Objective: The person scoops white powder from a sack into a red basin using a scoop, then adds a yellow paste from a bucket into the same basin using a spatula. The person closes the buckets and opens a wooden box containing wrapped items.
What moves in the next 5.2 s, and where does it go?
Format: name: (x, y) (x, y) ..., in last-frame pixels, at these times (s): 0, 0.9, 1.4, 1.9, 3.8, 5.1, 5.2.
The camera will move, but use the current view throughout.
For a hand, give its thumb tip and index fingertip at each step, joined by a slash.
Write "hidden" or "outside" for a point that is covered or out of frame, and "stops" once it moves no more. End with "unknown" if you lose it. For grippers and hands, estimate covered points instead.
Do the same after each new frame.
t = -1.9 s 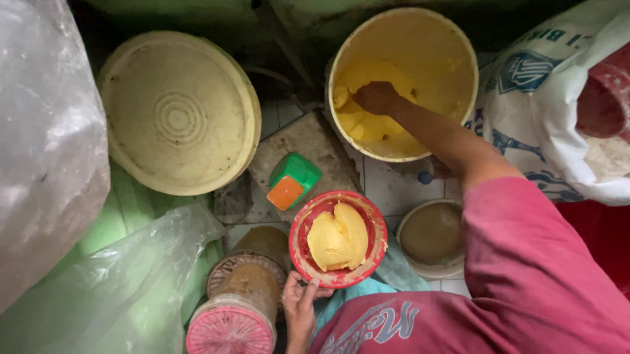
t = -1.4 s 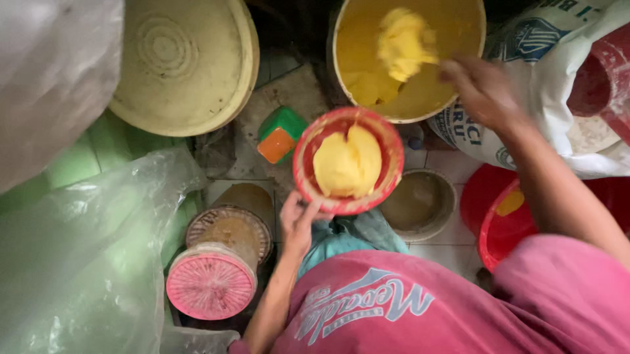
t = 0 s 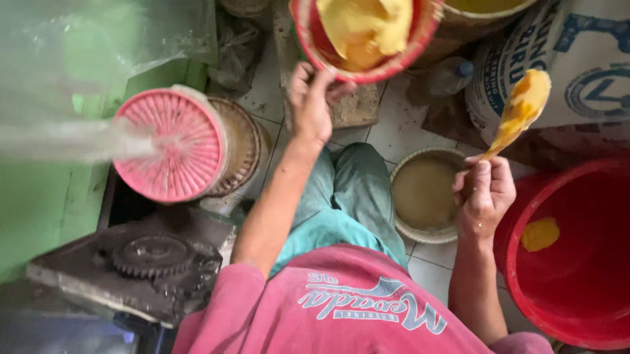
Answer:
small red plastic bowl: (366, 20) (303, 24) hidden hidden hidden (368, 175) (370, 177)
paste-coated spatula: (516, 118) (507, 178) (488, 184) (474, 218) (498, 206) (418, 203) (415, 195)
left hand: (328, 70)/(323, 72) (289, 30)/(282, 37) unknown
right hand: (485, 162)/(473, 165) (481, 209)/(473, 209) (466, 216)/(458, 218) (454, 239)/(447, 241) (473, 231)/(463, 229) (424, 231)/(421, 229) (420, 223)/(421, 226)

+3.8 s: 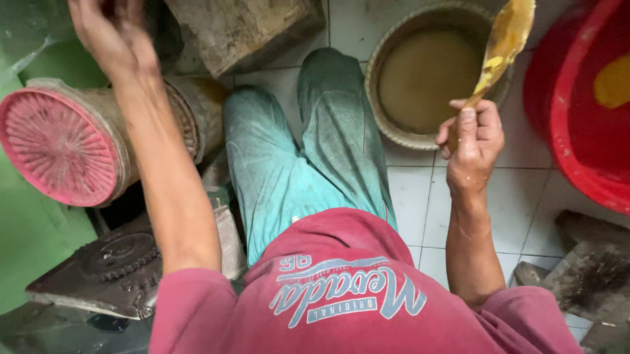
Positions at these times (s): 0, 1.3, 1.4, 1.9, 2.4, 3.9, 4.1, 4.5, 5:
small red plastic bowl: hidden (310, 86) (311, 87) (337, 95) outside (473, 25) (464, 31) (440, 18) (343, 11)
paste-coated spatula: (500, 51) (372, 97) (369, 87) (375, 113) (512, 66) (541, 7) (499, 36) (509, 47) (592, 41)
right hand: (467, 107)/(455, 109) (391, 133)/(392, 131) (386, 123)/(394, 126) (391, 117)/(393, 132) (523, 80)/(492, 99) (544, 64)/(561, 64) (495, 77)/(503, 75) (523, 108)/(488, 113) outside

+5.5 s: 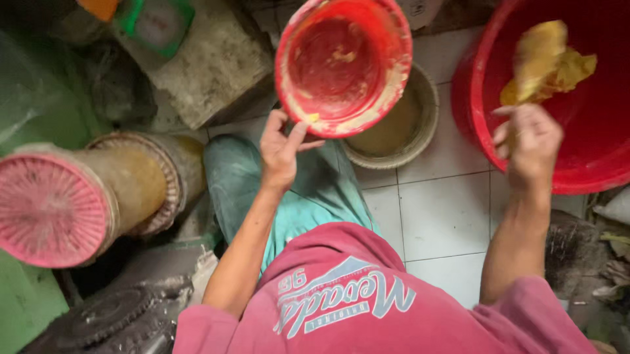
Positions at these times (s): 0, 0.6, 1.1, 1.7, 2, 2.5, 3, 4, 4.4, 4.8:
small red plastic bowl: (344, 63) (336, 72) (267, 92) (264, 107) (248, 112) (261, 113) (281, 113) (282, 91) (211, 94) (215, 101)
paste-coated spatula: (534, 67) (353, 113) (471, 86) (588, 60) (582, 70) (573, 86) (582, 67) outside (184, 40) outside
left hand: (302, 125)/(299, 120) (302, 133)/(299, 122) (247, 149)/(239, 146) (241, 163)/(234, 159) (228, 171)/(218, 164) (236, 173)/(229, 167) (254, 166)/(248, 162) (262, 148)/(262, 146) (219, 155)/(220, 154) (219, 161)/(225, 162)
right hand: (519, 108)/(501, 117) (388, 136)/(369, 153) outside (565, 84)/(571, 92) outside (571, 111)/(549, 118) (584, 84)/(575, 99) (478, 8)/(470, 6) (244, 36)/(217, 19) outside

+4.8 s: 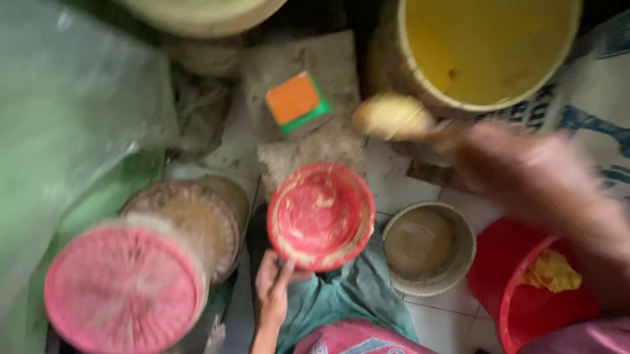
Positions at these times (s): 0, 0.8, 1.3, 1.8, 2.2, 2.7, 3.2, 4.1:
small red plastic bowl: (321, 216) (338, 217) (323, 247) (342, 261) (354, 264) (532, 216) outside outside
large cream bucket lid: (202, 12) (202, 12) outside outside (554, 35) outside stops
left hand: (291, 260)/(292, 258) (305, 268)/(305, 268) (287, 274)/(285, 273) (291, 274)/(290, 271) (293, 271)/(291, 268) (365, 177)/(367, 166) (427, 112)/(428, 95) (321, 135)/(295, 88)
right hand: (465, 161)/(447, 143) outside (252, 25)/outside (377, 80)/(382, 56) (444, 111)/(452, 86) (478, 164)/(495, 150) (400, 248)/(401, 237) (368, 242)/(367, 233)

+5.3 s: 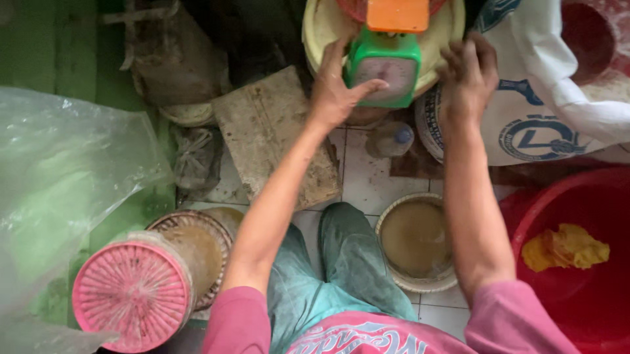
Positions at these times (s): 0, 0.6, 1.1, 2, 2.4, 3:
small red plastic bowl: (356, 10) outside outside (349, 10) (349, 10) hidden
green kitchen scale with orange top: (386, 57) (393, 50) (396, 47) (390, 43) stops
worn cardboard box cover: (276, 140) (276, 140) (276, 140) (276, 143) (271, 152) (282, 171)
left hand: (388, 87)/(354, 27) (385, 96)/(357, 48) (386, 91)/(355, 48) (262, 195)/(244, 188) (282, 190)/(238, 178) (285, 206)/(243, 192)
right hand: (471, 44)/(470, 32) outside outside (329, 169)/(330, 159) (308, 171)/(316, 153) (311, 191)/(327, 164)

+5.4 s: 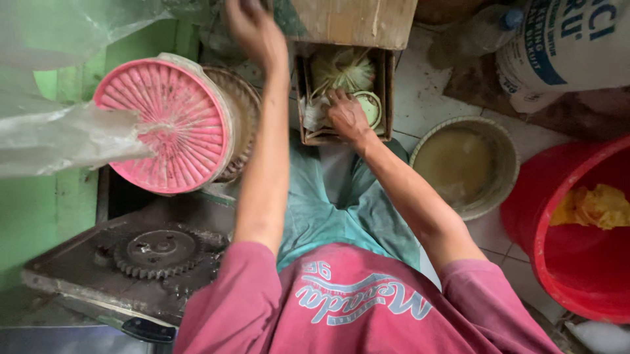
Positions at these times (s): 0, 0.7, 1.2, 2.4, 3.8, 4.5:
worn cardboard box cover: (349, 22) (344, 12) (342, 24) (345, 1) stops
tied plastic bag with pale yellow contents: (342, 71) (342, 71) (342, 71) (326, 67) (342, 73) (335, 69)
left hand: (248, 1)/outside (308, 47)/(304, 31) (323, 38)/(337, 43) (309, 52)/(307, 46) (320, 63)/(318, 30) (318, 60)/(314, 34)
right hand: (330, 113)/(325, 105) (326, 119)/(320, 106) (350, 147)/(336, 127) (317, 48)/(316, 34) (364, 33)/(358, 32) (342, 34)/(346, 27)

